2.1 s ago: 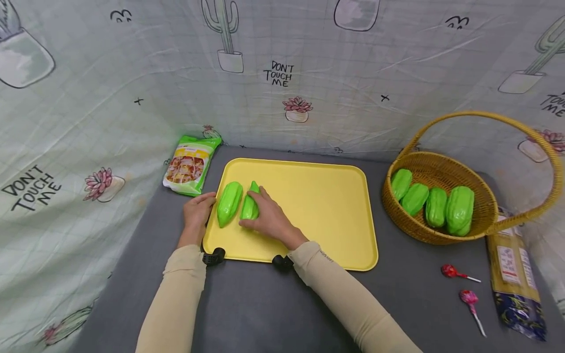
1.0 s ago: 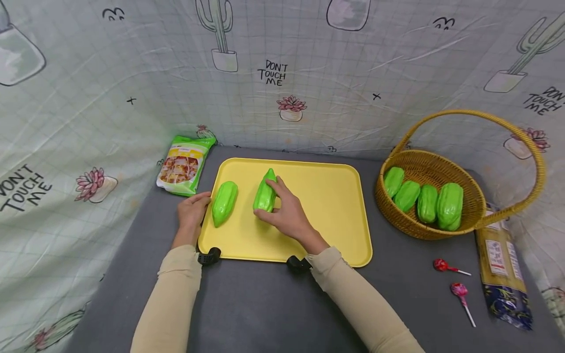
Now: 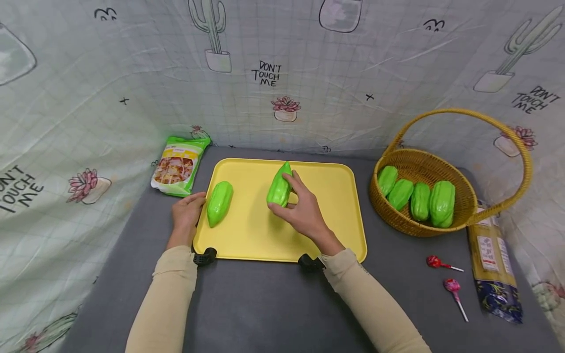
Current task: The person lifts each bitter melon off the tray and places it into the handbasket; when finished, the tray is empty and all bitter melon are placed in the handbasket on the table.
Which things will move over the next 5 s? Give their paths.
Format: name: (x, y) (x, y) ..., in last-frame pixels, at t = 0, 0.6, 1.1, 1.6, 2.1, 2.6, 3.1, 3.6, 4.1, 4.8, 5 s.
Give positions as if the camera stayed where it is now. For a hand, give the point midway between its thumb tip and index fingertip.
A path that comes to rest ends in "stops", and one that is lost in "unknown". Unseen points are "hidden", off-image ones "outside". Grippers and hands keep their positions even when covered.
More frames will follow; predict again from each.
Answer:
green bitter melon: (280, 186) (295, 186) (303, 184) (321, 182) (350, 177) (375, 176) (390, 178) (404, 181) (408, 188) (411, 193) (411, 193)
right hand: (274, 189) (288, 188) (297, 185) (317, 182) (349, 177) (373, 176) (389, 176) (404, 178) (408, 184) stops

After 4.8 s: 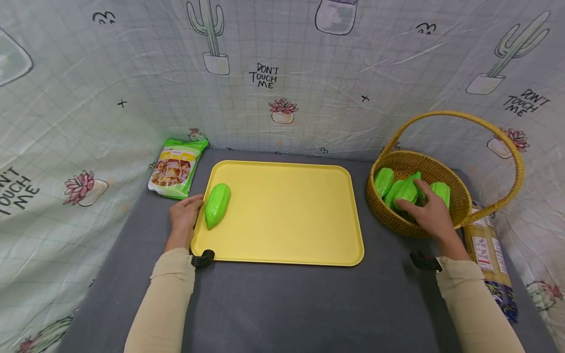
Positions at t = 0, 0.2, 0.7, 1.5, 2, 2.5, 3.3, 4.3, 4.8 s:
right hand: (406, 188) (406, 188) (406, 188) (414, 187) (407, 180) (368, 177) (326, 184) (287, 191) (270, 195)

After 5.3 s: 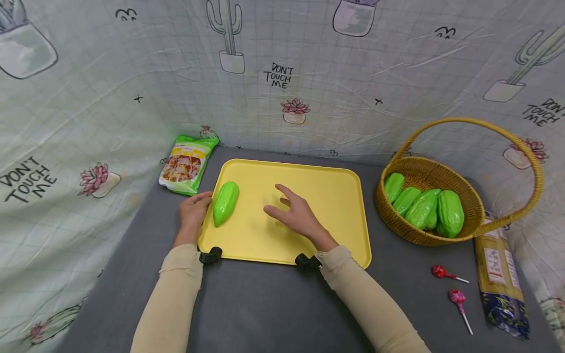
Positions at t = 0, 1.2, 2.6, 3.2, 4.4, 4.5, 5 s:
green bitter melon: (226, 202) (226, 202) (221, 200) (222, 201) (235, 197) (237, 197) (246, 198)
right hand: (267, 196) (233, 200) (213, 199) (213, 200) (226, 198) (228, 197) (237, 200)

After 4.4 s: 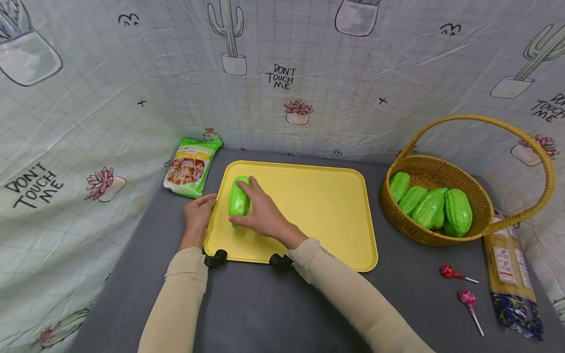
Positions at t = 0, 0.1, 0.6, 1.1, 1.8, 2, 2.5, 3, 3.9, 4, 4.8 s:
green bitter melon: (239, 199) (241, 199) (250, 200) (260, 199) (278, 194) (282, 194) (298, 191) (318, 187) (348, 183) (353, 182) (385, 181)
right hand: (230, 200) (232, 199) (241, 201) (251, 202) (268, 197) (273, 195) (290, 192) (311, 187) (343, 183) (347, 181) (382, 179)

